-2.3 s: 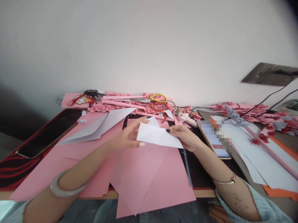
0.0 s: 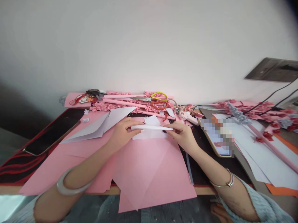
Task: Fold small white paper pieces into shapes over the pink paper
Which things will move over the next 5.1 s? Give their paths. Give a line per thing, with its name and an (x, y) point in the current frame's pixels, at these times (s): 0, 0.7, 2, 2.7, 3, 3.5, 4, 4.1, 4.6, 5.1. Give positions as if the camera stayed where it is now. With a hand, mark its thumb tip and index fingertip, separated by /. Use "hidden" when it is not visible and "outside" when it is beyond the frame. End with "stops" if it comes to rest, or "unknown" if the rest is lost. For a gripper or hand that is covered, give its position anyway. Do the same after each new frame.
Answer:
creased square of white paper: (151, 130) (150, 147) (148, 145) (158, 132) (154, 139) (154, 144) (152, 132) (152, 132) (151, 129) (152, 133)
left hand: (142, 129)/(143, 123) (145, 137)/(148, 138) (143, 133)/(148, 136) (142, 139)/(143, 113) (146, 151)/(150, 123) (149, 155)/(155, 134) (146, 133)/(149, 121) (143, 128)/(148, 121) (143, 132)/(145, 129) (143, 134)/(143, 135)
right hand: (166, 131)/(163, 127) (156, 138)/(153, 141) (160, 135)/(157, 140) (167, 128)/(167, 131) (163, 132)/(162, 134) (160, 134)/(156, 134) (158, 139)/(154, 131) (155, 139)/(153, 135) (163, 130)/(159, 128) (162, 134)/(158, 132)

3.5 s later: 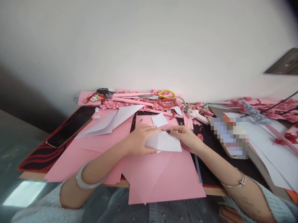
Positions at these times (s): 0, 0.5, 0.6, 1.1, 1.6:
creased square of white paper: (163, 142) (161, 130) (161, 130) (159, 127) (160, 131)
left hand: (158, 152)/(164, 132) (155, 131)/(157, 119) (152, 126)/(157, 119) (152, 129)/(153, 127) (151, 132)/(152, 133)
right hand: (168, 132)/(165, 132) (168, 136)/(162, 129) (164, 137)/(161, 133) (172, 128)/(167, 126) (171, 132)/(167, 130)

